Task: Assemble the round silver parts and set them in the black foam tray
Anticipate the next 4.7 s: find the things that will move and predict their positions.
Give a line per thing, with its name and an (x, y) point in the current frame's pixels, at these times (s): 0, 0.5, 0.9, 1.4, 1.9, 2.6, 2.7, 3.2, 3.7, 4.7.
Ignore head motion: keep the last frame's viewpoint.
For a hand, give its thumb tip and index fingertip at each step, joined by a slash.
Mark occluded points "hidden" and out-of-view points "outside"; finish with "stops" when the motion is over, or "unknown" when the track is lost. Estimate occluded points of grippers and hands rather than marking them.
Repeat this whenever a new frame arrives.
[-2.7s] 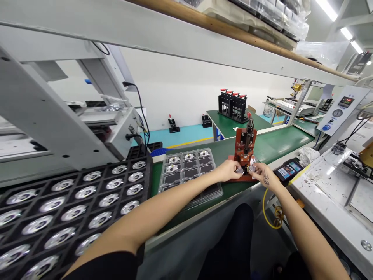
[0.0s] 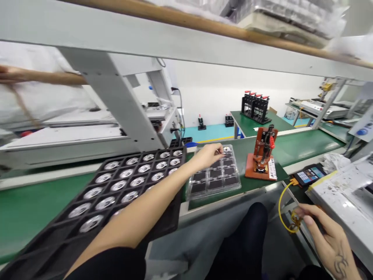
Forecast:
round silver part: hidden outside outside outside outside outside (365, 197) outside outside (351, 263)
round silver part: (219, 152) (322, 200) outside outside outside outside stops
left hand: (223, 156)/(222, 156) (317, 199)/(321, 203) (372, 198)/outside outside outside outside (364, 211)/(368, 193) outside outside outside/(353, 259)
right hand: (304, 215)/(299, 208) (313, 206)/(314, 192) outside outside outside outside outside outside outside outside

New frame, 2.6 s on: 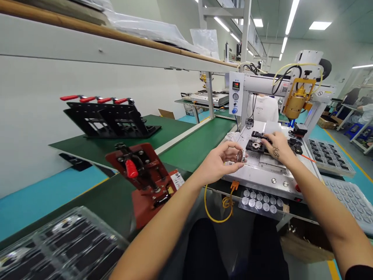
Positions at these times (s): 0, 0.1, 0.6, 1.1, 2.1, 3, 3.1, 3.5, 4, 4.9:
round silver part: (241, 156) (237, 165) (265, 212) (267, 214) (256, 208) (253, 216) (253, 216) (254, 217) (253, 217) (244, 210)
small silver disc: hidden hidden hidden hidden (271, 207) (258, 217) (255, 217) (254, 218) (254, 216) (245, 209)
left hand: (242, 165)/(240, 152) (241, 175)/(239, 160) (265, 221)/(267, 206) (268, 224)/(270, 213) (261, 217)/(257, 202) (251, 213)/(256, 205) (251, 214)/(257, 205) (252, 215)/(258, 206) (255, 223)/(257, 209) (246, 214)/(247, 209)
right hand: (264, 141)/(264, 140) (283, 147)/(282, 146) (296, 198)/(296, 199) (276, 211)/(271, 209) (272, 205)/(275, 208) (261, 212)/(264, 221) (260, 213)/(262, 222) (259, 213)/(262, 223) (257, 216)/(262, 223) (246, 211)/(246, 208)

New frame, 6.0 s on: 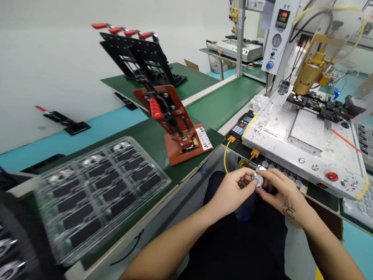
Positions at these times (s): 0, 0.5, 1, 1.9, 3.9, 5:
round silver part: hidden hidden (175, 148) (149, 151) hidden hidden
round silver part: (258, 180) (252, 162) (216, 136) (194, 142) (162, 163) hidden
round silver part: (121, 146) (121, 146) (121, 146) (121, 146) (121, 146) (217, 159)
small silver disc: (258, 180) (252, 162) (214, 137) (192, 143) hidden hidden
red-handled toggle press lever: (156, 110) (157, 118) (108, 33) (157, 107) stops
left hand: (259, 181)/(261, 180) (187, 114)/(171, 132) outside/(96, 15) (163, 155)/(163, 149) (6, 230)/(20, 221) (207, 163)/(215, 164)
right hand: (259, 189)/(254, 174) (252, 169)/(251, 155) (213, 143)/(214, 134) (192, 147)/(190, 141) (208, 178)/(207, 170) (233, 173)/(232, 151)

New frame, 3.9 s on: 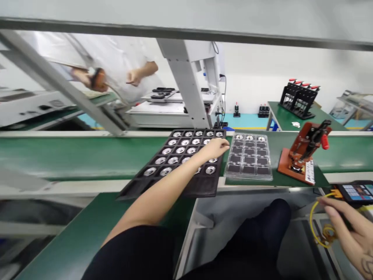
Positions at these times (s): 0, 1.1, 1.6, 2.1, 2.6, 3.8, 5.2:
round silver part: (261, 138) (358, 206) outside hidden outside outside outside
left hand: (227, 147)/(229, 146) (347, 201)/(357, 210) outside outside outside outside outside
right hand: (328, 211)/(322, 201) (370, 235)/(372, 212) outside unknown

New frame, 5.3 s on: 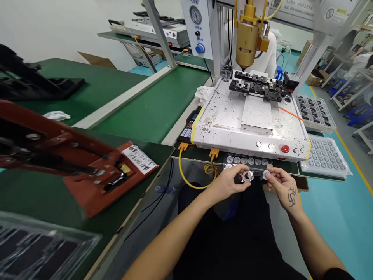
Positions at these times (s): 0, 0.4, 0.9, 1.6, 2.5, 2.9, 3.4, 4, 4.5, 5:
round silver part: (247, 177) (232, 180) (225, 185) (224, 190) (224, 189) (220, 182) (214, 187) (214, 187) (191, 191) (130, 199)
small silver disc: (266, 175) (249, 178) (246, 182) (230, 189) (227, 188) (223, 180) (217, 185) (217, 185) (196, 187) (143, 191)
left hand: (249, 184)/(249, 173) (239, 191)/(236, 171) (224, 185)/(231, 173) (226, 190)/(233, 175) (226, 195)/(230, 175) (220, 188)/(221, 180) (218, 191)/(219, 188) (218, 190)/(217, 190) (172, 188)/(172, 185) unknown
right hand: (266, 173)/(267, 171) (251, 175)/(252, 177) (248, 180)/(252, 184) (232, 185)/(238, 190) (231, 189)/(229, 185) (225, 180)/(230, 179) (218, 188)/(222, 184) (218, 189)/(223, 185) (202, 194)/(186, 183) (147, 204)/(129, 184)

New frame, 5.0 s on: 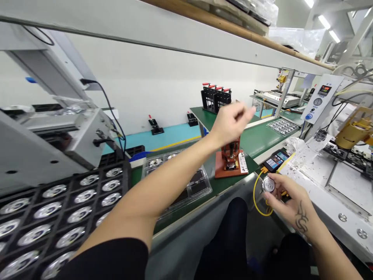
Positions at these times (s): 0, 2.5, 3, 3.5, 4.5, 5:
round silver part: (231, 165) outside outside hidden hidden hidden
round silver part: (268, 184) hidden hidden (228, 172) hidden hidden
round silver part: (171, 156) (171, 156) (171, 156) (171, 156) (269, 182) (348, 192)
red-handled toggle press lever: (233, 121) hidden hidden (234, 138) stops
left hand: (254, 110)/(243, 123) outside outside (147, 177)/(150, 175) (272, 186)/(277, 189) (325, 165)/(332, 155)

